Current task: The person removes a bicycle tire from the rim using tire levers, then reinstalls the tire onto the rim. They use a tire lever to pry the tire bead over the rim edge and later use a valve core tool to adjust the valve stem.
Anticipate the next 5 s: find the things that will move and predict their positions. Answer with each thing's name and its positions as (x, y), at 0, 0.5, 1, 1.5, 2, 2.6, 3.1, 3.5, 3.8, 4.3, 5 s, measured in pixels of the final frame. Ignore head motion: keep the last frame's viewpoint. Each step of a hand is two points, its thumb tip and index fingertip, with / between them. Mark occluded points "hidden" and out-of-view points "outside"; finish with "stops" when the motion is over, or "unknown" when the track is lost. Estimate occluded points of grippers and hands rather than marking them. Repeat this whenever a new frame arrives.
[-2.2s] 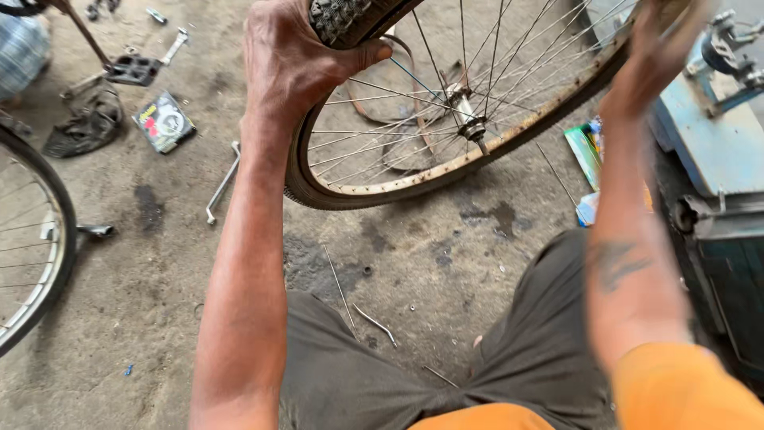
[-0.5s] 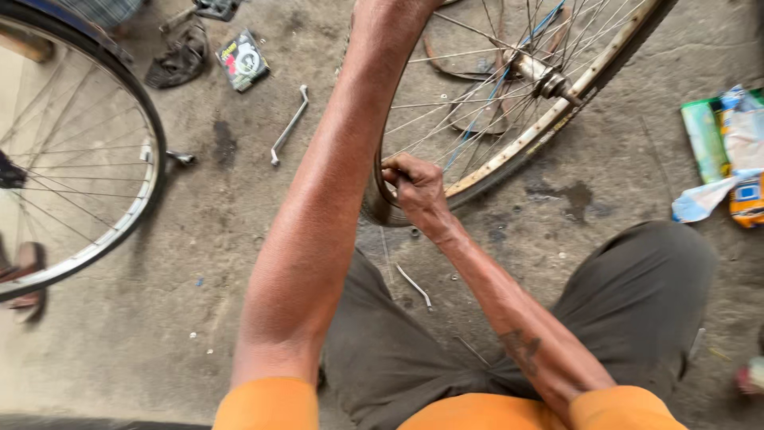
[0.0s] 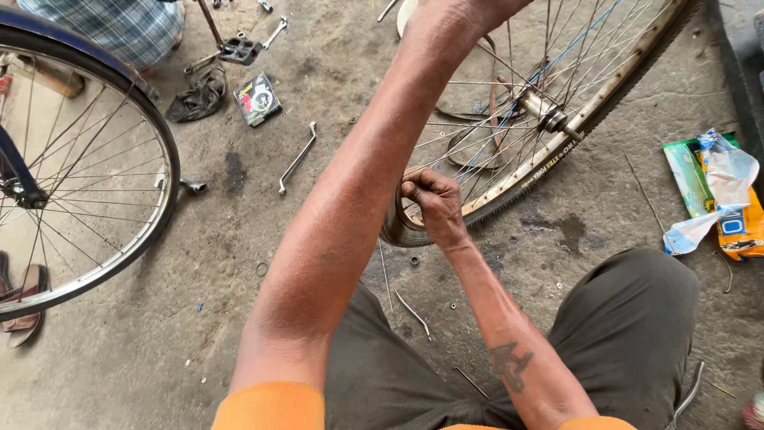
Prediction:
bicycle wheel with knobby tire: (540, 107) (543, 121) (563, 107) (562, 100) (556, 104) (551, 103) stops
right hand: (406, 189)/(399, 191) (419, 187)/(402, 189) (431, 183)/(440, 164) (429, 158)/(439, 121) (427, 149)/(423, 130) (426, 144)/(424, 133) (421, 150)/(424, 133) (421, 149)/(428, 131) (420, 153)/(431, 114) (416, 142)/(429, 112) (412, 149)/(436, 107)

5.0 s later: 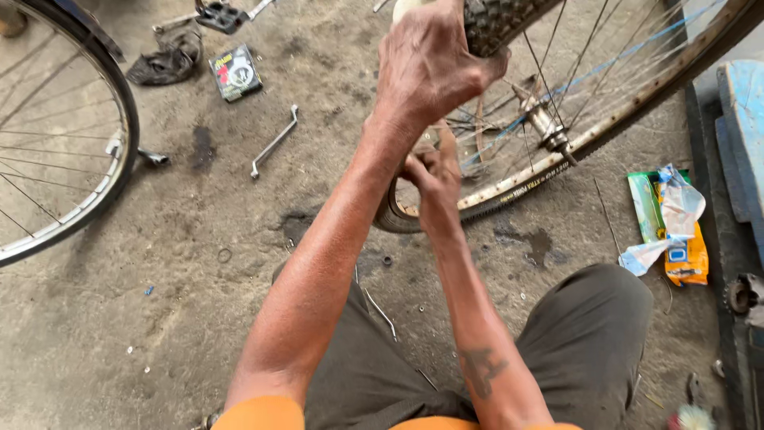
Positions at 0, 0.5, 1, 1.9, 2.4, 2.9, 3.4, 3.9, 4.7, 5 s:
left hand: (497, 53)/(467, 5) (489, 47)/(467, 8) (495, 44)/(462, 1) (497, 46)/(469, 19) (494, 55)/(464, 30) (507, 70)/(471, 42) (499, 83)/(463, 54) (503, 85)/(468, 60) (485, 81)/(449, 55) (474, 81)/(443, 53)
right hand: (402, 149)/(430, 109) (402, 151)/(440, 107) (417, 171)/(455, 141) (424, 197)/(440, 164) (424, 186)/(436, 158) (419, 171)/(421, 160) (406, 166)/(408, 165) (411, 160)/(407, 157) (396, 164)/(398, 152) (391, 164)/(391, 152)

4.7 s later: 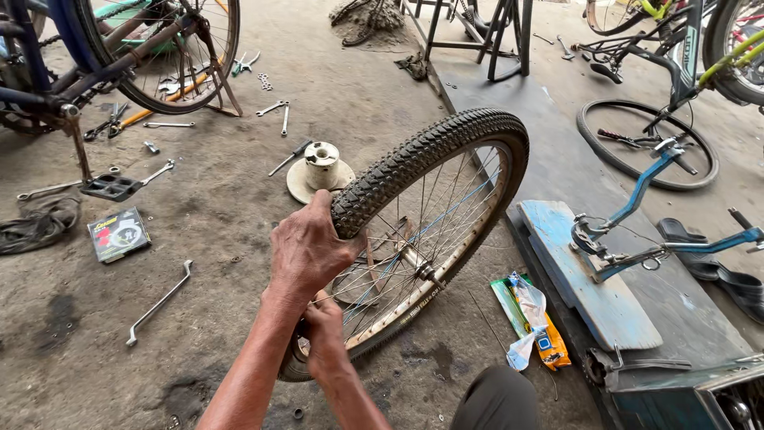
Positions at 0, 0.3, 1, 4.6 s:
left hand: (363, 230)/(333, 214) (355, 231)/(328, 213) (359, 233)/(332, 213) outside
right hand: (299, 304)/(299, 293) (294, 305)/(292, 294) (301, 307)/(298, 300) (260, 244)/(239, 232)

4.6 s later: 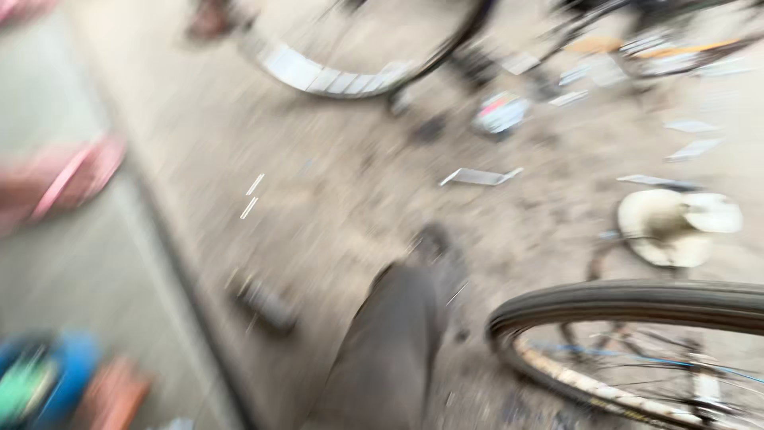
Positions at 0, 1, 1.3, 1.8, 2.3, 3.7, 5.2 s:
bicycle wheel with knobby tire: (692, 376) outside outside outside (754, 403) outside outside
small metal spoke key: hidden (743, 261) outside hidden hidden hidden hidden
left hand: (158, 364)/(143, 361) outside/(761, 242) outside outside (752, 315)/(737, 258) outside outside
right hand: (696, 252)/(699, 228) outside outside outside outside (572, 332)/(574, 325) (545, 331)/(556, 319)

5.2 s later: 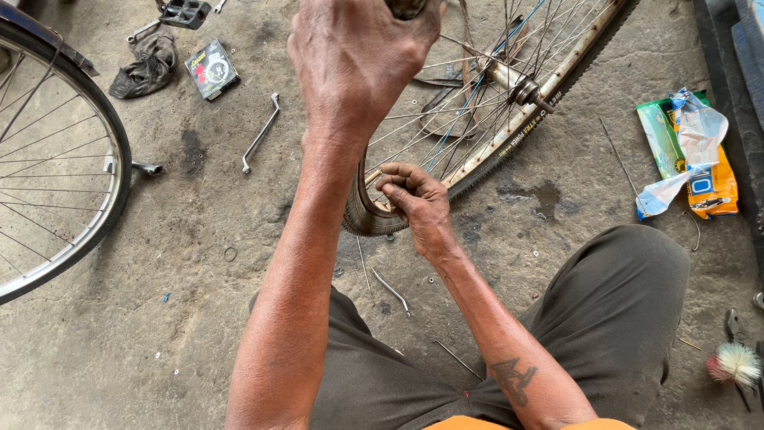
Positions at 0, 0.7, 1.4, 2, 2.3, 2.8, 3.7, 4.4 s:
bicycle wheel with knobby tire: (509, 78) (501, 85) (498, 84) (496, 83) (497, 82) (495, 82) (493, 91) (498, 96)
small metal spoke key: hidden (400, 195) (421, 179) (405, 165) (395, 161) (391, 164) (387, 170) (386, 176)
left hand: (441, 5)/(398, 1) (416, 27)/(370, 20) (426, 16)/(380, 8) (416, 17)/(382, 10) (416, 19)/(383, 21) (416, 22)/(387, 30) (406, 50)/(361, 44) (412, 60)/(365, 47)
right hand: (388, 187)/(385, 170) (399, 199)/(394, 175) (424, 183)/(422, 167) (416, 166)/(413, 157) (406, 159)/(402, 154) (402, 159)/(397, 156) (398, 165)/(390, 160) (396, 170)/(389, 165)

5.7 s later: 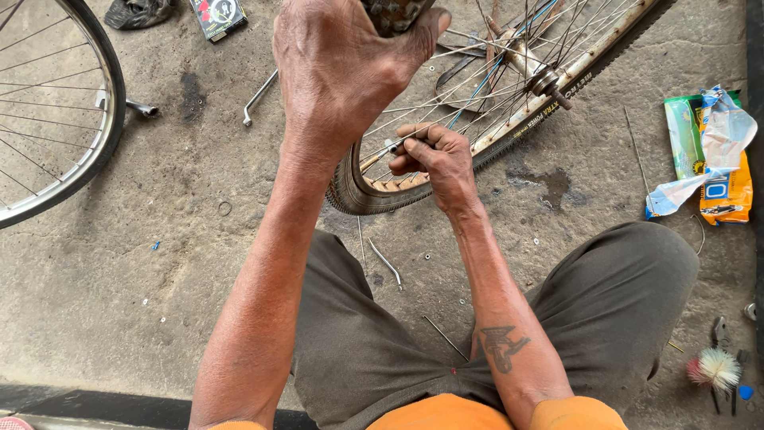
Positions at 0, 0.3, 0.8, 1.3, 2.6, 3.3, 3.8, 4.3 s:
bicycle wheel with knobby tire: (529, 64) (527, 68) (529, 72) (490, 39) (400, 114) (408, 127) (407, 129) (412, 123)
small metal spoke key: (392, 146) (393, 149) (388, 162) (374, 142) (400, 210) (413, 230) (402, 232) (409, 225)
left hand: (443, 25)/(393, 9) (440, 43)/outside (403, 103)/(352, 40) (321, 28)/(300, 37) (391, 219)/(375, 209) (417, 234)/(404, 227) (416, 238)/(408, 230) (421, 232)/(414, 221)
right hand: (407, 140)/(401, 132) (403, 141)/(400, 137) (399, 148)/(394, 151) (380, 123)/(374, 128) (402, 204)/(411, 211) (416, 224)/(424, 232) (408, 227)/(413, 229) (407, 221)/(420, 226)

